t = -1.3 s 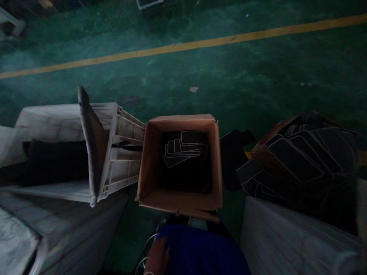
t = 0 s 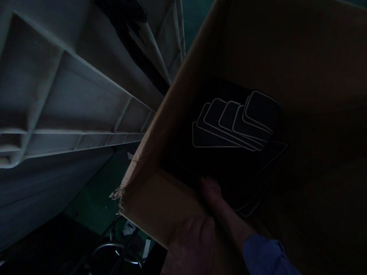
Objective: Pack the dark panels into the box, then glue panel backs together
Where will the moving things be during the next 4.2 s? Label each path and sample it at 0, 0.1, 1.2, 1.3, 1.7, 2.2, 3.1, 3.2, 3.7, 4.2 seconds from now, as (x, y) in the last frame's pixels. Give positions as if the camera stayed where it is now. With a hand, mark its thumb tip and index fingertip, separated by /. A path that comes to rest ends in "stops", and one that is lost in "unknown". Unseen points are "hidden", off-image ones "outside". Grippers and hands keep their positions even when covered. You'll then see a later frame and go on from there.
left hand: (205, 244)/(213, 228) (211, 221)/(216, 209) (194, 179)/(199, 171) (192, 181)/(199, 172) (193, 182)/(197, 174) (192, 181)/(196, 171) (191, 183)/(192, 174) (191, 183)/(192, 174) (192, 185)/(191, 179) (198, 179)/(198, 174)
right hand: (200, 182)/(198, 179) (200, 182)/(198, 179) (207, 181)/(204, 175) (206, 177)/(204, 174) (212, 164)/(213, 162) (205, 173)/(204, 171) (210, 168)/(210, 167) (210, 167)/(210, 166) (209, 171)/(208, 163) (207, 185)/(203, 175)

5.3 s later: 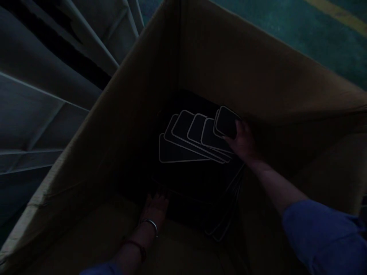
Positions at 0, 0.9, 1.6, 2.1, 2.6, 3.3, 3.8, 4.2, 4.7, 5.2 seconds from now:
stack of dark white-edged panels: (211, 133) (216, 121) (207, 135) (210, 126) (189, 161) (183, 176) (183, 166) stops
second stack of dark white-edged panels: (227, 202) (227, 202) (227, 202) (227, 202) (227, 202) (227, 202) (227, 202) (227, 202) (233, 184) (232, 181)
left hand: (160, 207)/(170, 193) (158, 206)/(170, 194) (158, 206)/(170, 194) (160, 206)/(171, 194) (166, 205)/(173, 194) (164, 200)/(172, 191) (155, 187)/(164, 175) (162, 191)/(167, 186) (161, 191)/(171, 175) (161, 191)/(170, 174)
right hand: (223, 137)/(234, 121) (223, 139)/(227, 124) (200, 157)/(199, 138) (211, 134)/(206, 123) (214, 166)/(209, 149) (180, 184)/(175, 174) (199, 185)/(195, 182) (172, 179)/(167, 176) (221, 180)/(230, 175) unknown

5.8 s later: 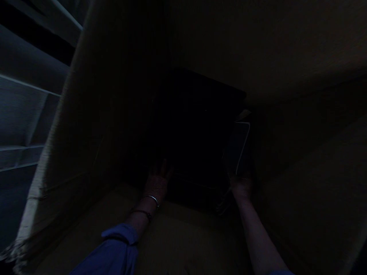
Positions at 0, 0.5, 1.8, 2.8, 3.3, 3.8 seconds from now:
second stack of dark white-edged panels: (235, 160) (216, 167) (180, 156) (177, 150) stops
left hand: (161, 181)/(171, 166) (167, 180)/(166, 165) (163, 186)/(168, 178) (166, 188)/(167, 184) (166, 186)/(165, 187) (166, 187)/(164, 188)
right hand: (228, 169)/(239, 168) (224, 178)/(232, 166) (183, 170)/(180, 162) (189, 152)/(185, 147) (182, 150)/(179, 149) (184, 151)/(179, 147)

